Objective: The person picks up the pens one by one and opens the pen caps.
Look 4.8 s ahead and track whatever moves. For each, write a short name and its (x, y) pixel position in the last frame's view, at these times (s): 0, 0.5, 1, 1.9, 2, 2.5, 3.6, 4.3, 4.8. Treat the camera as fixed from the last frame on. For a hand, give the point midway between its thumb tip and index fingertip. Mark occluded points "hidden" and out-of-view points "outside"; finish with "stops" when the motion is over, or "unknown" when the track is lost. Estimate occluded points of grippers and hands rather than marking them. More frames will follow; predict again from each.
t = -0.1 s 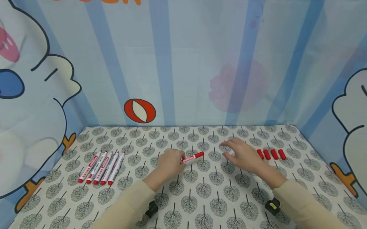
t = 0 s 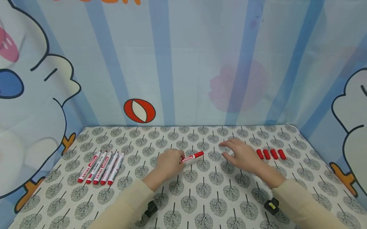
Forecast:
white marker pen with red label: (188, 159) (191, 157) (194, 157) (192, 158) (191, 158) (190, 159) (174, 155) (160, 157) (147, 155)
red pen cap: (198, 154) (203, 154) (208, 156) (207, 158) (206, 158) (207, 159) (222, 153) stops
left hand: (183, 158) (185, 156) (188, 155) (186, 156) (186, 156) (186, 157) (171, 154) (159, 156) (147, 155)
right hand: (217, 147) (211, 150) (204, 153) (200, 156) (200, 156) (200, 158) (214, 151) stops

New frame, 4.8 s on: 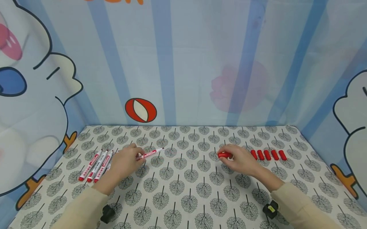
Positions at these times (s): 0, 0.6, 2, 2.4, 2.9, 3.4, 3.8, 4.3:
white marker pen with red label: (148, 155) (133, 152) (126, 165) stops
red pen cap: (224, 155) (224, 156) (224, 155) (226, 154) (231, 153) (246, 148) (258, 145) (275, 143)
left hand: (148, 155) (135, 155) (129, 166) (128, 165) (129, 163) (137, 157) (142, 154) (147, 155)
right hand: (216, 153) (216, 155) (216, 154) (218, 153) (224, 152) (238, 147) (249, 144) (265, 142)

